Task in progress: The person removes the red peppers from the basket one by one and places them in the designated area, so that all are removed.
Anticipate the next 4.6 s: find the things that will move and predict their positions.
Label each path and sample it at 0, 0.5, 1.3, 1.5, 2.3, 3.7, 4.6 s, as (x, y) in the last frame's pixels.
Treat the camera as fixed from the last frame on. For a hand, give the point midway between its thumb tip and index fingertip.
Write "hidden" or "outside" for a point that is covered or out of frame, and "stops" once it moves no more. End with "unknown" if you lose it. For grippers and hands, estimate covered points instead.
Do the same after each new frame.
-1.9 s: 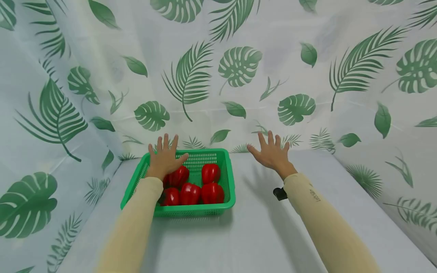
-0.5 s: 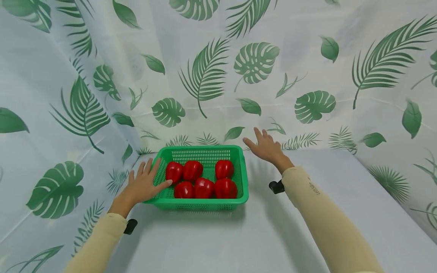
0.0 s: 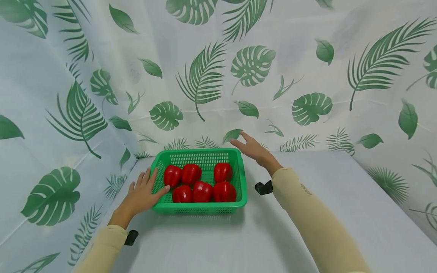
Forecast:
red bell pepper: (223, 172) (223, 172) (223, 172) (221, 173) (218, 174) (218, 165) (252, 155)
right hand: (243, 137) (231, 143) (224, 161) (224, 163) (223, 167) (224, 155) (261, 147)

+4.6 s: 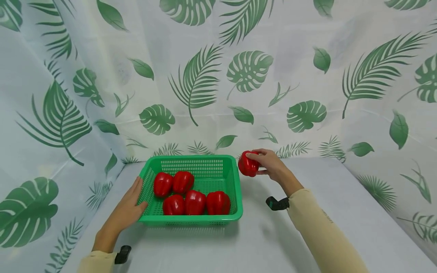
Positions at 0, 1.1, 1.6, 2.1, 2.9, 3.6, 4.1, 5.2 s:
red bell pepper: (249, 164) (253, 181) stops
right hand: (256, 154) (260, 172) (259, 173) (259, 164) (239, 164) (221, 184) (219, 200) (220, 191)

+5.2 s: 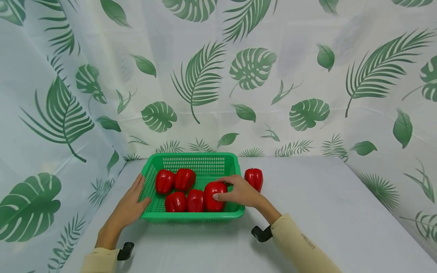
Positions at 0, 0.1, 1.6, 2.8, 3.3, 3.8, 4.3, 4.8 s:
red bell pepper: (216, 196) (216, 196) (252, 186) (260, 201) stops
right hand: (222, 189) (222, 188) (258, 178) (265, 194) (263, 195) (265, 194) (268, 183) (267, 168)

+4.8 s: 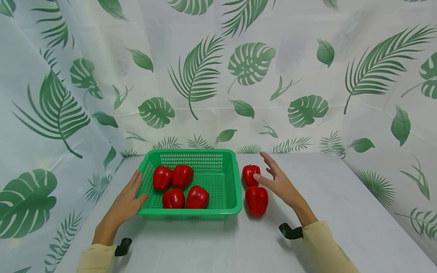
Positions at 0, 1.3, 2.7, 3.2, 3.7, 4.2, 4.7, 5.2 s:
red bell pepper: (197, 197) (197, 197) (196, 198) (196, 198) (197, 196) (196, 191) (204, 183) (217, 177)
right hand: (264, 164) (221, 155) (202, 190) (202, 193) (203, 191) (203, 182) (212, 174) (226, 168)

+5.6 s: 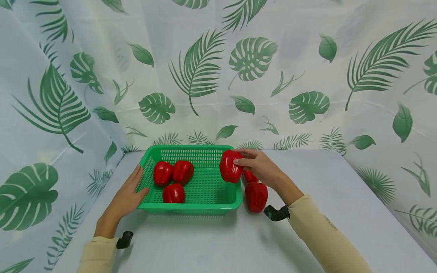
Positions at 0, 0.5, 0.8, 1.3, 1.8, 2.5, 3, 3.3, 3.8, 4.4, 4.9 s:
red bell pepper: (231, 166) (250, 163) (264, 162) (277, 164) (274, 168) (272, 174) stops
right hand: (241, 158) (260, 153) (274, 152) (287, 154) (283, 160) (279, 166) (281, 166) (283, 163) (287, 146) (272, 138) (254, 135)

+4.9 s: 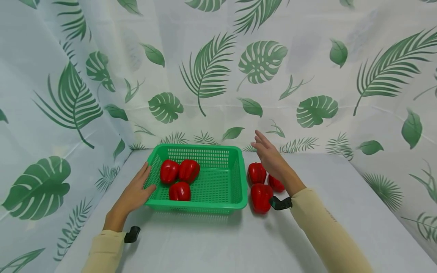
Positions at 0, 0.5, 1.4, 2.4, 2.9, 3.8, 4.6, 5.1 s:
red bell pepper: (189, 171) (189, 171) (189, 171) (189, 171) (188, 170) (186, 167) (200, 154) (219, 153)
right hand: (261, 137) (236, 136) (201, 140) (195, 157) (194, 163) (192, 160) (207, 146) (229, 146)

